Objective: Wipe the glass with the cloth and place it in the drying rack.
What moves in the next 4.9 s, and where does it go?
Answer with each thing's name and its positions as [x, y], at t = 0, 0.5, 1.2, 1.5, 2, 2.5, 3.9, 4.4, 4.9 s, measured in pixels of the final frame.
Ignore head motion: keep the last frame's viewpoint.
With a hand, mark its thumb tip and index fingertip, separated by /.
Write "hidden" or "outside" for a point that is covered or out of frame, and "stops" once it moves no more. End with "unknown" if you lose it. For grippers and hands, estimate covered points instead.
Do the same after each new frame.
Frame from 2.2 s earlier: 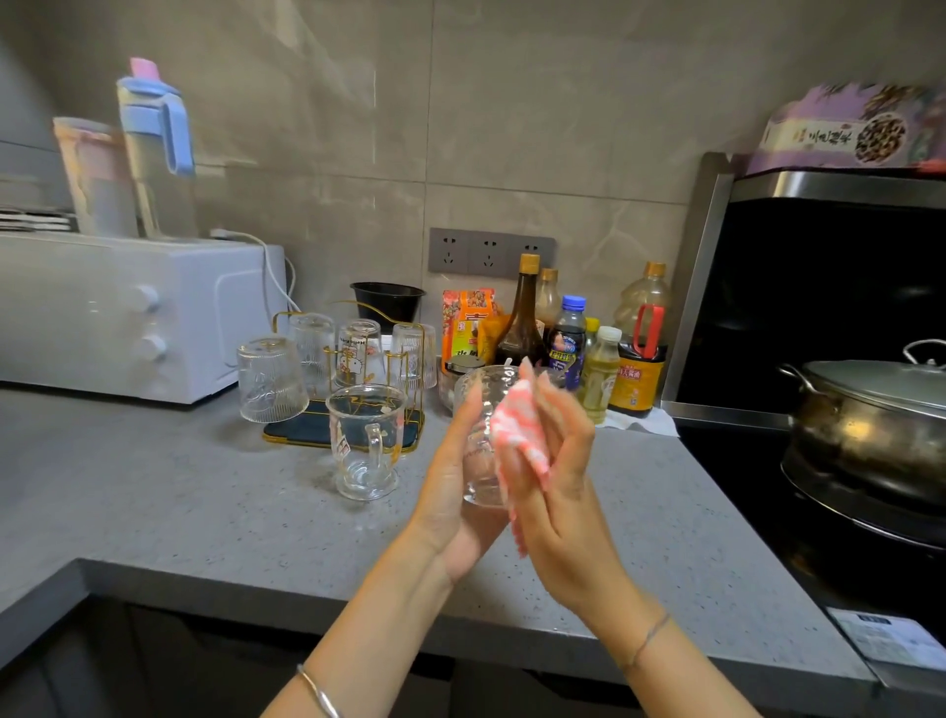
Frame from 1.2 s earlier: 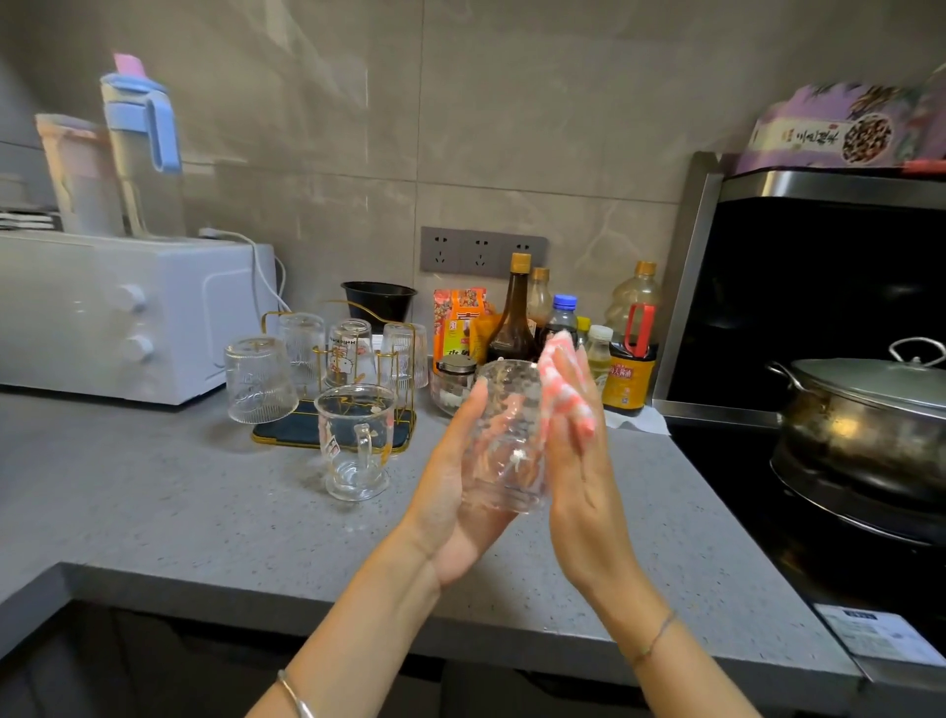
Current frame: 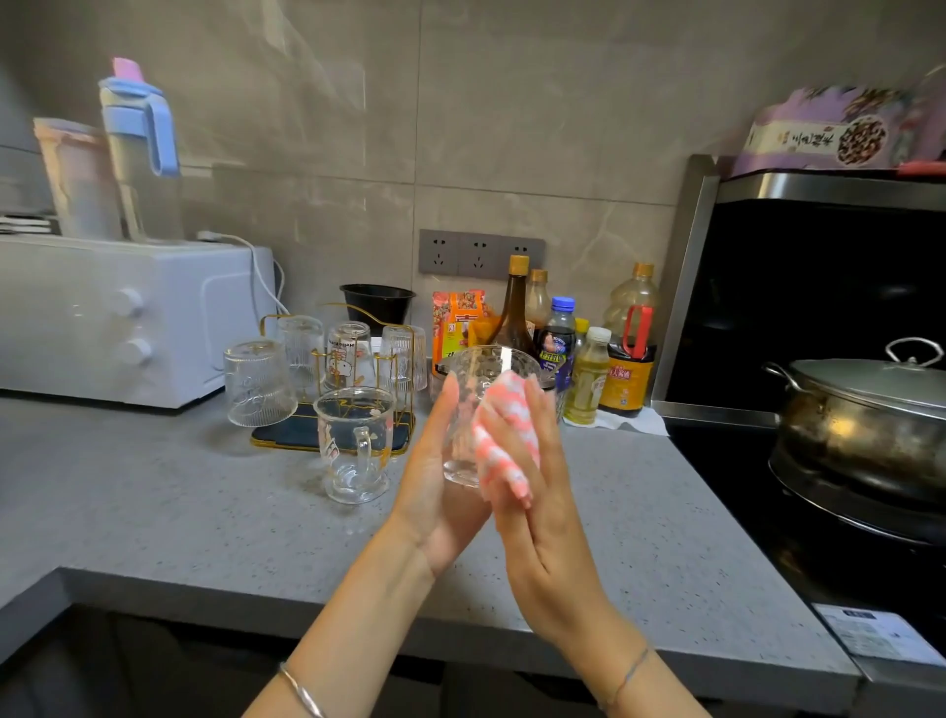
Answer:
clear textured glass tumbler: [486, 416] [501, 445] [500, 423] [495, 438] [474, 429] [498, 473] [505, 541] [510, 522] [514, 526]
pink and white striped cloth: [507, 434] [512, 399] [489, 438] [519, 387] [565, 421] [530, 438] [520, 553] [520, 516] [526, 514]
left hand: [458, 379]/[531, 404] [486, 404]/[547, 418] [472, 402]/[535, 413] [487, 405]/[546, 417] [475, 414]/[500, 398] [510, 487]/[530, 476] [475, 486]/[498, 515] [485, 505]/[491, 471] [499, 486]/[492, 477]
right hand: [496, 465]/[501, 393] [498, 421]/[511, 350] [478, 462]/[467, 395] [508, 398]/[516, 333] [555, 417]/[526, 393] [527, 411]/[529, 456] [485, 603]/[469, 566] [499, 541]/[482, 536] [497, 543]/[484, 532]

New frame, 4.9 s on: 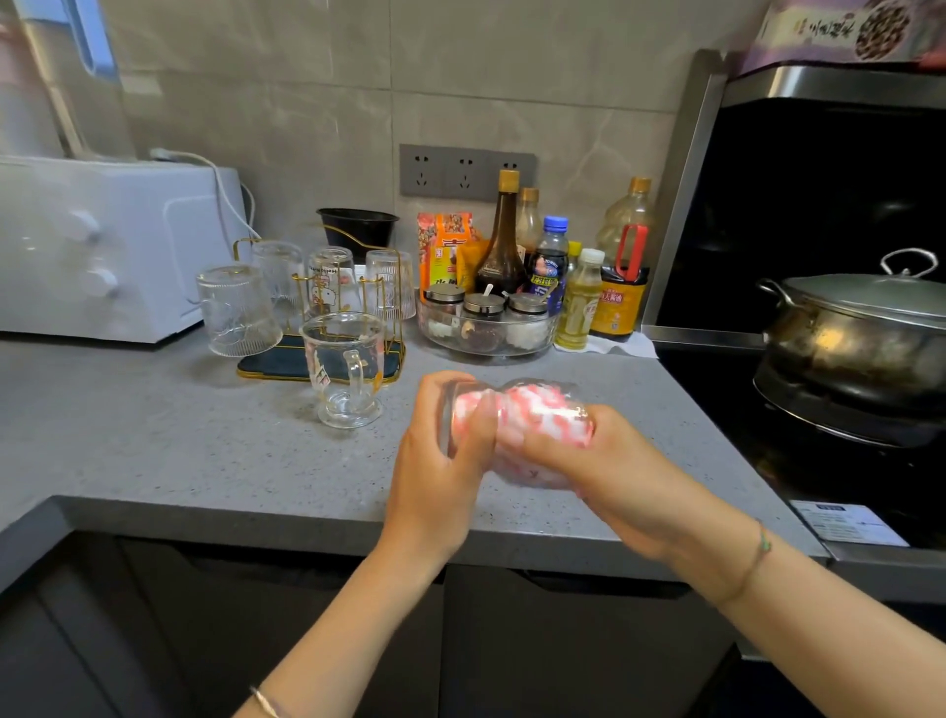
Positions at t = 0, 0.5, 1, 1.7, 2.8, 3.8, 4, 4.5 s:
clear textured glass tumbler: [514, 431] [522, 427] [536, 417] [529, 423] [515, 415] [507, 485] [484, 452] [478, 410]
pink and white striped cloth: [526, 419] [540, 429] [554, 413] [540, 412] [535, 422] [537, 463] [582, 394] [503, 371]
left hand: [500, 391]/[490, 387] [490, 366]/[500, 397] [512, 384]/[513, 362] [513, 406]/[500, 363] [490, 362]/[493, 395] [527, 410]/[552, 455] [492, 380]/[522, 414] [449, 330]/[520, 363]
right hand: [498, 446]/[484, 439] [506, 472]/[497, 441] [530, 439]/[510, 418] [525, 428]/[499, 416] [500, 443]/[480, 427] [528, 469]/[539, 489] [565, 377]/[557, 397] [488, 372]/[455, 347]

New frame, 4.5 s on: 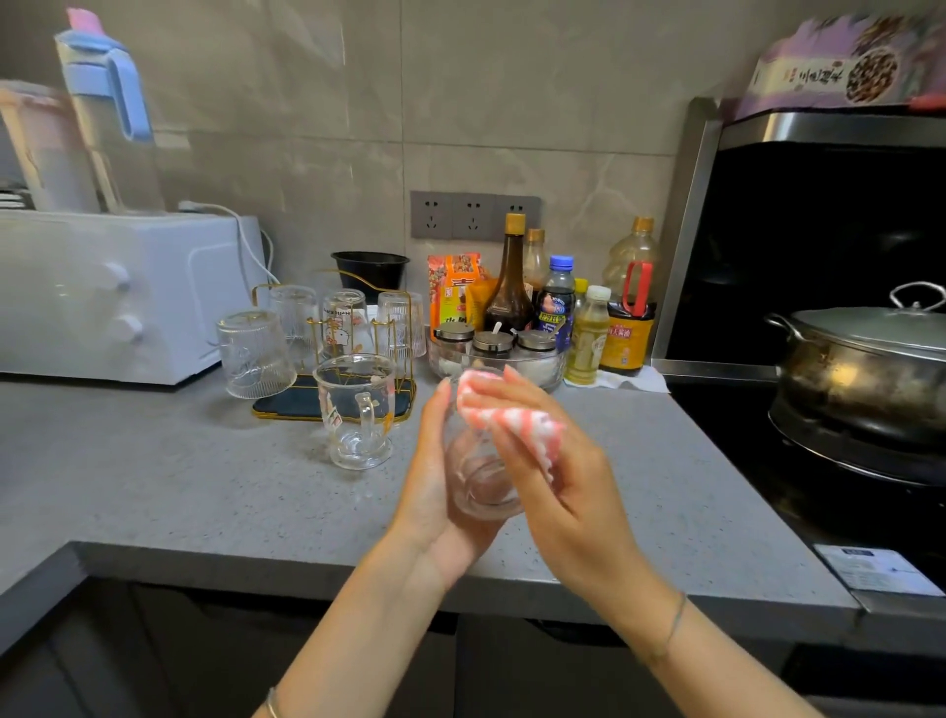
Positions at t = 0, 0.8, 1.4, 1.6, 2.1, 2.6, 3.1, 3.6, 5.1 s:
clear textured glass tumbler: [486, 456] [478, 429] [485, 475] [495, 482] [520, 506] [536, 453] [543, 430] [517, 441] [517, 441]
pink and white striped cloth: [510, 419] [496, 459] [612, 382] [548, 422] [558, 460] [572, 424] [599, 408] [577, 413] [581, 421]
left hand: [457, 377]/[527, 409] [437, 378]/[539, 424] [475, 408]/[531, 451] [480, 417]/[536, 454] [506, 427]/[571, 477] [585, 520]/[556, 463] [567, 472]/[562, 427] [526, 448]/[571, 440] [551, 453]/[526, 417]
right hand: [495, 421]/[462, 396] [493, 484]/[465, 421] [638, 337]/[583, 338] [543, 388]/[491, 409] [514, 414]/[527, 450] [537, 373]/[542, 414] [559, 347]/[569, 397] [554, 361]/[550, 398] [549, 357]/[555, 402]

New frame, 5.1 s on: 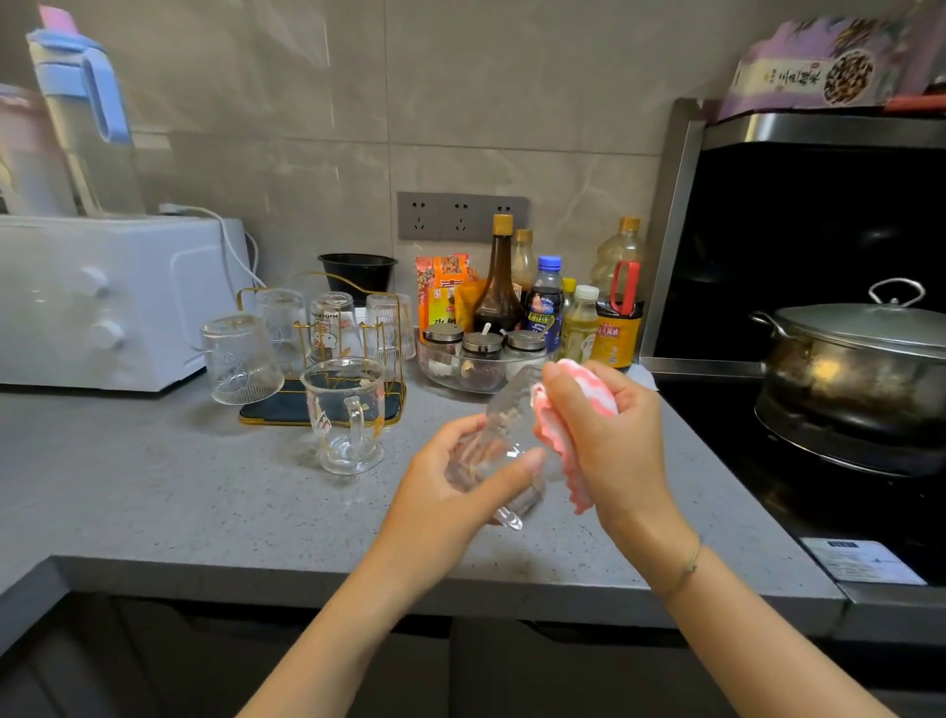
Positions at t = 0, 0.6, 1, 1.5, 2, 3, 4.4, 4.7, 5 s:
clear textured glass tumbler: [508, 444] [520, 440] [485, 448] [441, 468] [403, 397] [325, 299] [308, 363] stops
pink and white striped cloth: [572, 423] [569, 422] [550, 433] [524, 487] [520, 494] stops
left hand: [542, 456]/[517, 419] [583, 495]/[514, 393] [474, 416]/[540, 445] [414, 442]/[461, 462] [386, 372]/[433, 378] [265, 428]/[256, 418] [275, 434]/[250, 423] [276, 434]/[251, 424] [284, 433]/[264, 425]
right hand: [539, 359]/[546, 404] [544, 360]/[538, 391] [540, 373]/[535, 426] [518, 443]/[510, 468] [440, 413]/[453, 362] [308, 261]/[349, 237] [261, 328]/[319, 318] [261, 326]/[327, 299] [290, 304]/[339, 281]

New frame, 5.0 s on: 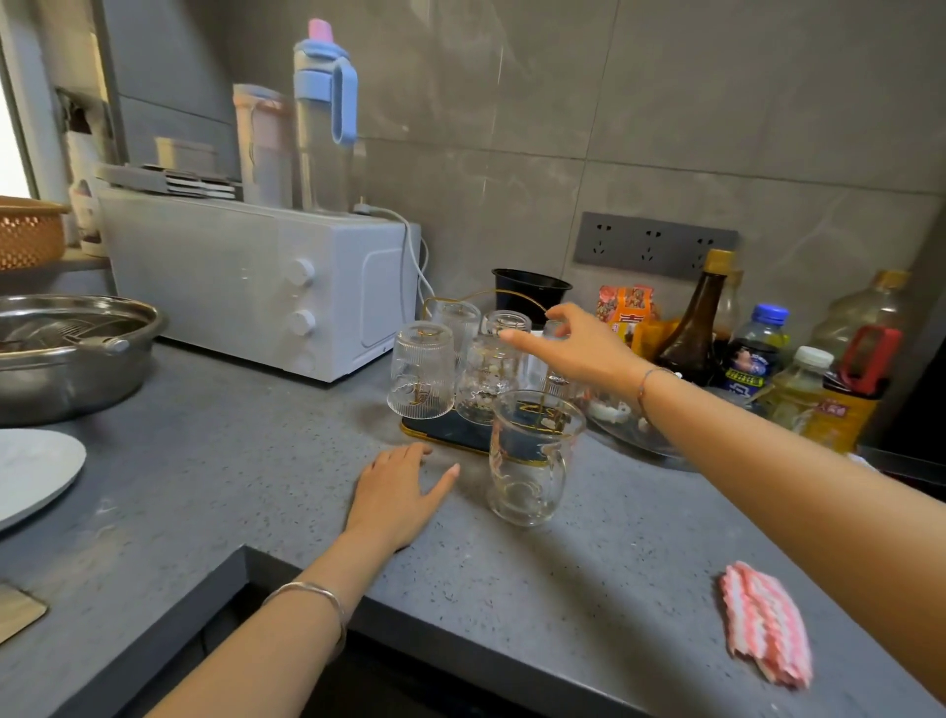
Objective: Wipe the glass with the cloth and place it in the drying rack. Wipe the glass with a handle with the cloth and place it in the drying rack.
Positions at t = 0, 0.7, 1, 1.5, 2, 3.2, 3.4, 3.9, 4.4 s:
pink and white striped cloth: [766, 623] [766, 623] [773, 624] [834, 660] [834, 660] outside [928, 528] [920, 597] outside
printed glass mug with handle: [531, 457] [544, 457] [620, 500] [633, 509] [685, 507] [719, 535] [751, 547] [768, 511] [802, 528]
left hand: [459, 462]/[432, 443] [583, 498]/[506, 426] [608, 538]/[587, 474] [667, 572]/[605, 487] [735, 568]/[651, 463] [699, 518]/[708, 514] [729, 511]/[748, 506] [698, 458]/[774, 483] [727, 465]/[806, 480]
right hand: [504, 328]/[543, 306] [717, 562]/[763, 550] [719, 617]/[776, 585] [673, 528]/[710, 443] [706, 446]/[790, 363] outside/[908, 500] [804, 504]/[759, 428] [783, 602]/[740, 508] [903, 543]/[833, 439]

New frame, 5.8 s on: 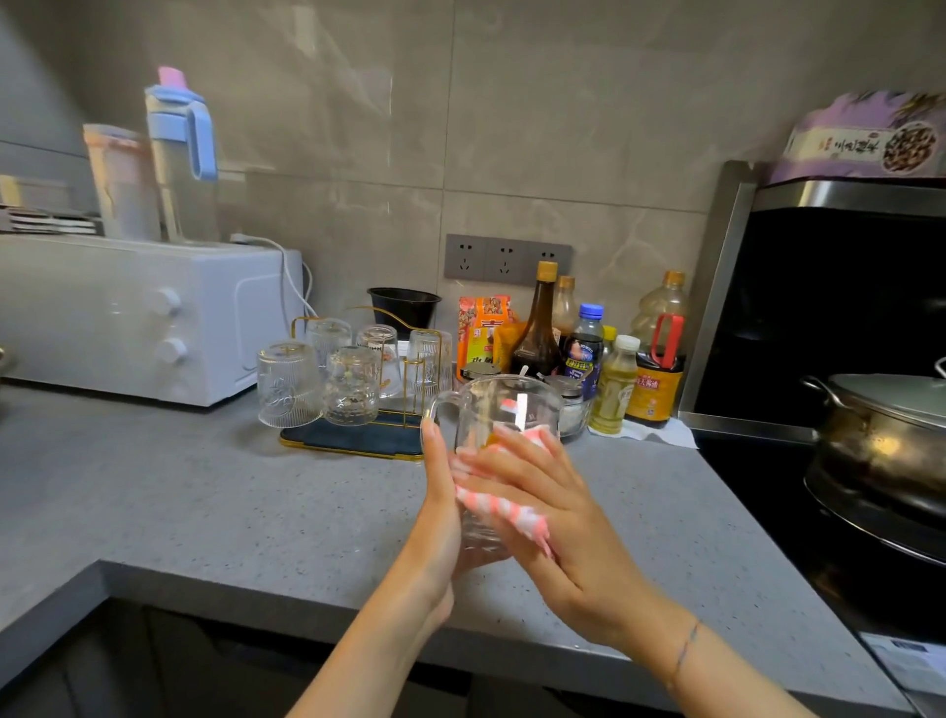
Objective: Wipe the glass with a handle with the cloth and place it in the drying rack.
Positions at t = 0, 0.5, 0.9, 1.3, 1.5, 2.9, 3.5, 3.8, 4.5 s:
pink and white striped cloth: [504, 486] [546, 423] [526, 479] [573, 393] [590, 367] [527, 441] [578, 349] [559, 346] [524, 427]
printed glass mug with handle: [504, 463] [519, 478] [519, 455] [526, 474] [539, 451] [521, 421] [541, 430] [538, 437] [525, 418]
left hand: [440, 422]/[526, 446] [447, 425]/[538, 464] [433, 419]/[546, 462] [447, 420]/[550, 450] [505, 415]/[550, 442] [466, 401]/[545, 433] [501, 396]/[542, 416] [531, 413]/[548, 427] [479, 402]/[544, 422]
right hand: [494, 494]/[449, 467] [547, 416]/[500, 383] [527, 474]/[465, 467] [574, 378]/[538, 392] [595, 350]/[563, 368] [531, 434]/[472, 413] [577, 326]/[556, 347] [565, 330]/[528, 317] [518, 425]/[468, 396]

